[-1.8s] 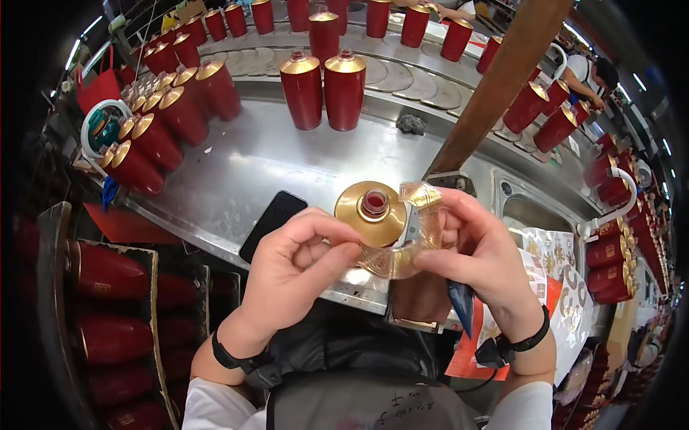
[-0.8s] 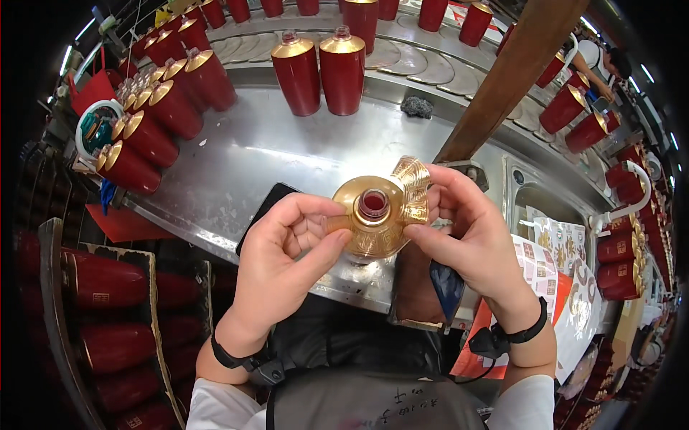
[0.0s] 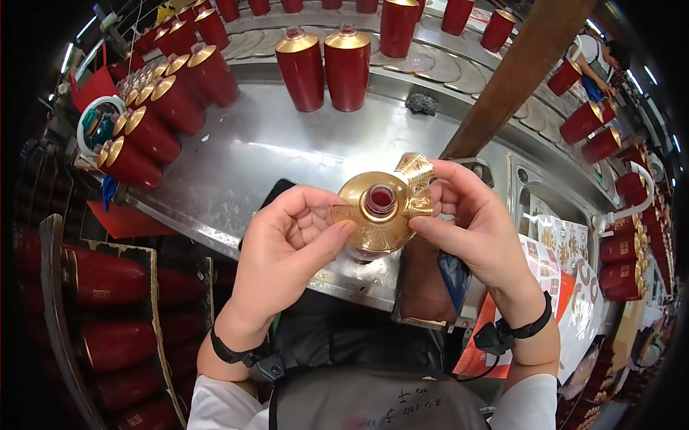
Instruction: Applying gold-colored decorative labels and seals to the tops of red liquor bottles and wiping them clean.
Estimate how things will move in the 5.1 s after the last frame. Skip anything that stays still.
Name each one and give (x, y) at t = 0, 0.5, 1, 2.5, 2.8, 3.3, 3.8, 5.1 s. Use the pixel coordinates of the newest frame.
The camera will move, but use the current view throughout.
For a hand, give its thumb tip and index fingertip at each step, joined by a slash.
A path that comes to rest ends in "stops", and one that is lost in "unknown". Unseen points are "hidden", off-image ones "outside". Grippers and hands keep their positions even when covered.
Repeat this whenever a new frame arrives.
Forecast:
curved gold decal: (405, 221) (404, 220) (404, 218) (402, 223) (405, 221) (407, 232) (412, 236) (415, 227)
left hand: (346, 227)/(342, 204) (346, 221)/(342, 199) (345, 221)/(343, 200) (351, 220)/(347, 199) (352, 216)/(349, 202) (364, 211)/(372, 173) (368, 202)/(380, 176) (372, 256)/(344, 187)
right hand: (417, 227)/(414, 168) (417, 220)/(412, 165) (417, 218)/(414, 165) (413, 213)/(418, 158) (414, 219)/(424, 159) (419, 218)/(428, 161) (425, 222)/(431, 164) (420, 218)/(425, 161)

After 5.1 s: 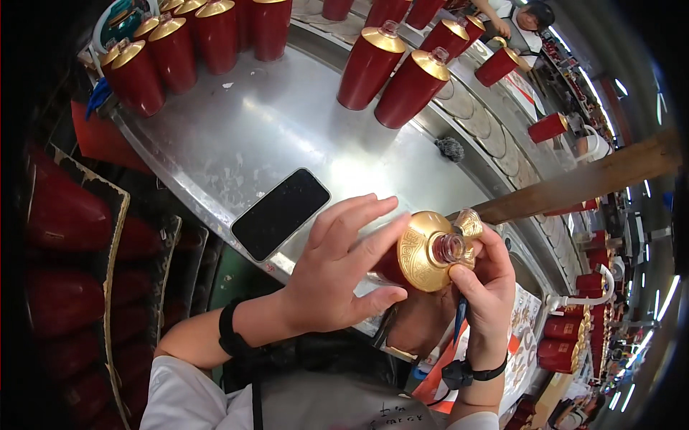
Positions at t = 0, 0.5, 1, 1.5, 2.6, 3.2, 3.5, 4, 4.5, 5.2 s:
red bottle with gold top: (420, 250) (426, 248) (422, 248) (420, 246) (423, 244) (418, 240) (419, 239) (422, 239) (418, 233) (418, 229)
curved gold decal: (440, 274) (436, 269) (439, 263) (443, 268) (440, 253) (444, 254) (442, 248) (440, 240) (439, 233) (440, 232)
blue squeegee: (460, 315) (466, 301) (467, 304) (477, 322) (458, 301) (467, 306) (460, 302) (459, 297) stops
left hand: (407, 294)/(404, 220) (426, 281)/(432, 218) (414, 268)/(425, 205) (408, 271)/(426, 203) (422, 272)/(429, 206) (411, 259)/(422, 196) (411, 259)/(422, 196) (405, 268)/(429, 188) (411, 258)/(421, 192) (408, 257)/(420, 190)
right hand: (451, 269)/(468, 220) (452, 252)/(461, 211) (451, 257)/(454, 233) (462, 277)/(468, 249) (453, 246)/(454, 229) (459, 256)/(456, 233) (452, 251)/(455, 221) (444, 249)/(448, 219) stops

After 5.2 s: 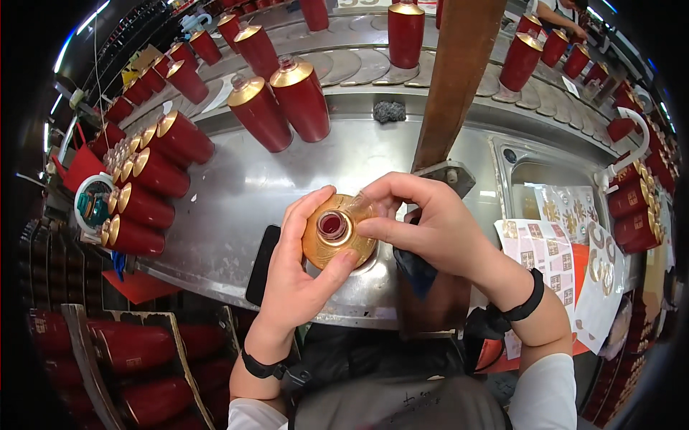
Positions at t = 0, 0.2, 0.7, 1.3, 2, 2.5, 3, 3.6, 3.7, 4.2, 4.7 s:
curved gold decal: (358, 220) (359, 223) (359, 237) (358, 241) (358, 236) (356, 239) (356, 243) (354, 241) (354, 238) (348, 230) (348, 229)
blue squeegee: (417, 269) (417, 270) (419, 270) (417, 268) (423, 269) (419, 276) (411, 246) (400, 253) (395, 249) (383, 241) (393, 235)
left hand: (352, 257)/(328, 194) (358, 264)/(327, 194) (348, 263)/(333, 198) (354, 274)/(334, 202) (351, 260)/(331, 203) (359, 273)/(326, 202) (339, 278)/(322, 204) (337, 262)/(323, 205) (343, 260)/(330, 205) (357, 259)/(341, 211) (357, 256)/(339, 214)
right hand: (363, 233)/(362, 208) (364, 232)/(360, 206) (363, 235)/(367, 228) (363, 234)/(366, 222) (371, 239)/(372, 217) (365, 248)/(355, 205) (409, 243)/(406, 205) (394, 253)/(392, 217) (386, 250)/(383, 214) (376, 245)/(361, 220) (389, 232)/(376, 208)

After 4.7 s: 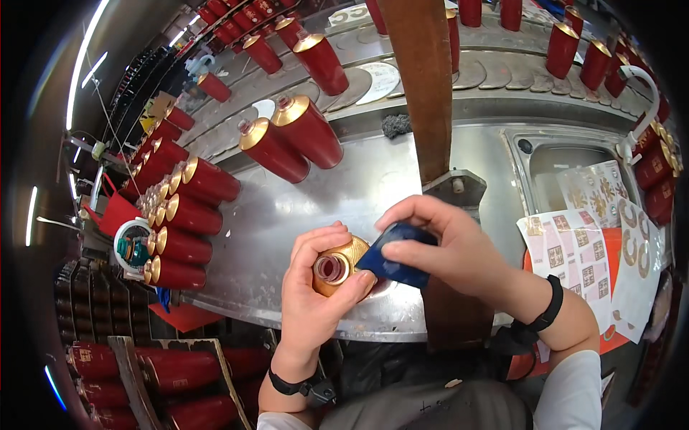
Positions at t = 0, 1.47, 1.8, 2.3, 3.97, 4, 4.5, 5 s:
curved gold decal: (357, 254) (361, 267) (359, 266) (357, 267) (359, 272) (360, 270) (353, 271) (353, 269)
blue squeegee: (397, 256) (399, 295) (411, 292) (410, 295) (411, 252) (410, 246) (391, 234) (387, 236)
left hand: (369, 278)/(347, 240) (346, 290)/(318, 233) (354, 298)/(321, 235) (363, 305)/(325, 238) (357, 307)/(318, 234) (356, 306)/(315, 232) (352, 296)/(328, 237) (353, 292)/(332, 237)
right hand: (391, 255)/(379, 231) (366, 286)/(362, 236) (369, 284)/(358, 240) (364, 285)/(358, 243) (391, 239)/(385, 216) (394, 234)/(388, 209) (384, 246)/(370, 215) (379, 245)/(364, 222)

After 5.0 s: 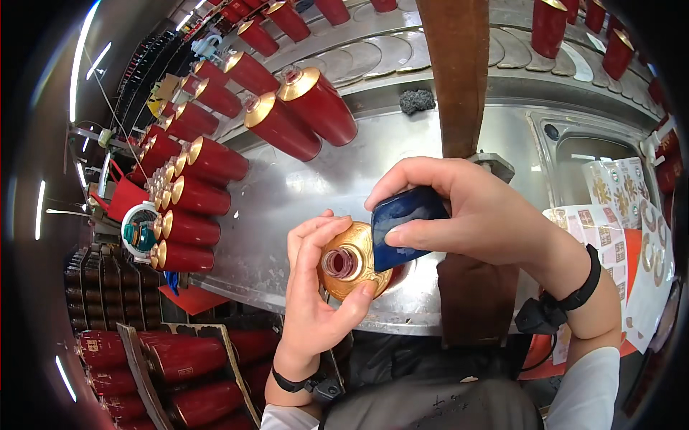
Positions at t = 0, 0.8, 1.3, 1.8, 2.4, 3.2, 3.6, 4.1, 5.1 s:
red bottle with gold top: (357, 261) (355, 260) (361, 262) (363, 262) (372, 260) (369, 257) (369, 255) (375, 261) (385, 260)
curved gold decal: (367, 260) (368, 259) (377, 263) (380, 256) (396, 259) (375, 268) (373, 265) (376, 269) (385, 269)
blue squeegee: (408, 226) (426, 241) (437, 243) (419, 269) (463, 248) (467, 255) (446, 271) (388, 325) (385, 336)
left hand: (367, 285)/(345, 224) (367, 292)/(335, 224) (382, 297)/(341, 222) (383, 296)/(346, 220) (390, 294)/(338, 219) (358, 281)/(350, 219) (373, 293)/(346, 218) (407, 297)/(348, 221) (418, 291)/(348, 230)
right hand: (399, 237)/(382, 209) (411, 246)/(408, 202) (422, 248)/(433, 210) (407, 270)/(415, 234) (451, 245)/(461, 206) (457, 251)/(464, 182) (434, 277)/(441, 198) (412, 339)/(376, 322) (411, 350)/(375, 331)

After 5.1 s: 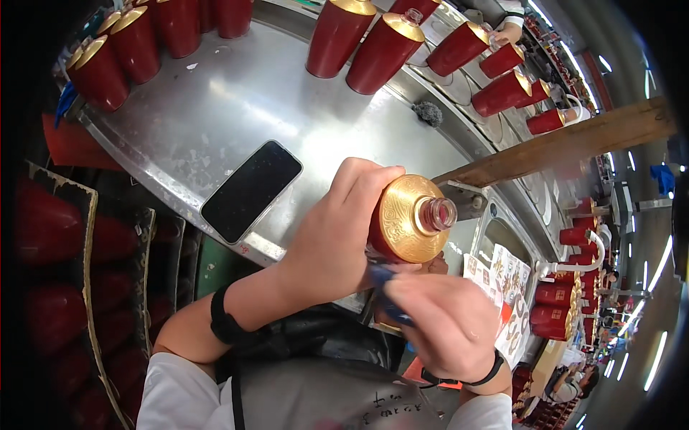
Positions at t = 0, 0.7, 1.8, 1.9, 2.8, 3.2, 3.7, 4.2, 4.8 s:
red bottle with gold top: (409, 219) (401, 219) (408, 222) (409, 220) (409, 228) (414, 230) (407, 232) stops
curved gold decal: (403, 227) (387, 222) (399, 229) (400, 227) (401, 234) (404, 234) (399, 240) stops
blue squeegee: (390, 295) (437, 260) (419, 276) (391, 304) (442, 293) (421, 288) (415, 305) (448, 309) (416, 292)
left hand: (409, 261)/(401, 172) (394, 260)/(405, 173) (411, 259)/(393, 176) (412, 260)/(393, 181) (407, 267)/(415, 182) (421, 268)/(407, 187) (397, 281)/(421, 184) (417, 272)/(395, 182) (396, 277)/(419, 178)
right hand: (406, 315)/(399, 286) (436, 282)/(442, 262) (430, 302)/(426, 270) (410, 322)/(399, 291) (429, 302)/(421, 274) (418, 309)/(417, 274) (417, 317)/(414, 290) (434, 305)/(440, 276) (423, 302)/(421, 273)

